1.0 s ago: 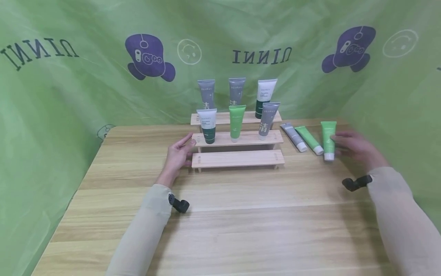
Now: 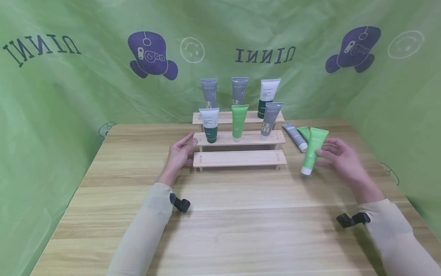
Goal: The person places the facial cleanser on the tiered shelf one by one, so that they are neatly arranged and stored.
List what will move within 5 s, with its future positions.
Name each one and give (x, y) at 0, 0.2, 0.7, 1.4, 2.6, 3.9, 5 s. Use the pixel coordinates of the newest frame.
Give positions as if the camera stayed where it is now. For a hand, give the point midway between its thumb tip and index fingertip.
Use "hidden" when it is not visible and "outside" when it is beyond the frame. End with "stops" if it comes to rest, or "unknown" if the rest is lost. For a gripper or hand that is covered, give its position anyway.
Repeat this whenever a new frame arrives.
green tube with white cap: (313, 151) (304, 154) (276, 162) (240, 157) (210, 146) stops
right hand: (321, 147) (311, 152) (281, 159) (245, 153) (214, 142) (214, 142) (261, 157)

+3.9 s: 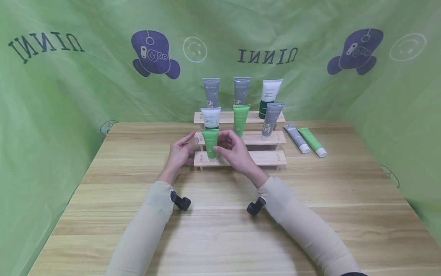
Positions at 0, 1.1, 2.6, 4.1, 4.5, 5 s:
right hand: (215, 142) (261, 157) (331, 149) (312, 136) stops

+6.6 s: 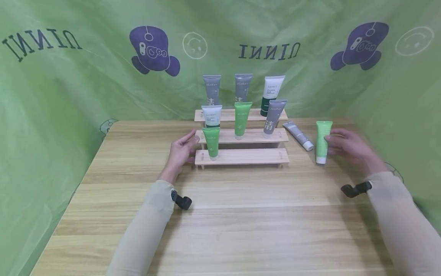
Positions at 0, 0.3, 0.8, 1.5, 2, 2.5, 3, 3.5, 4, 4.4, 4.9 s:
green tube with white cap: (322, 142) (322, 143) (313, 148) (284, 156) (268, 152) (257, 146) (244, 142) stops
right hand: (329, 136) (329, 139) (319, 143) (291, 150) (274, 147) (262, 141) (248, 138) (246, 139) (246, 138) (247, 142) (251, 146)

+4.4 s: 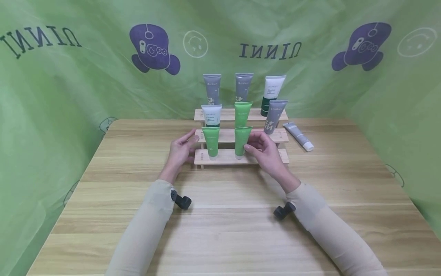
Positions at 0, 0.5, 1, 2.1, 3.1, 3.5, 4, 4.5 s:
right hand: (247, 142) (250, 146) (271, 149) (315, 135) (305, 127) (303, 130) (300, 134) (300, 133)

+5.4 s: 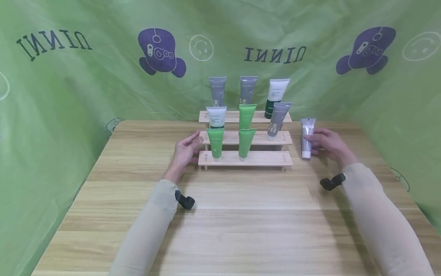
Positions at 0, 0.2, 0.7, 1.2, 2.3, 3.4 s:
gray tube with white cap: (307, 138) (307, 139) (308, 143) (310, 149) (285, 152) (277, 145)
right hand: (309, 134) (308, 136) (310, 141) (312, 146) (287, 150) (279, 144)

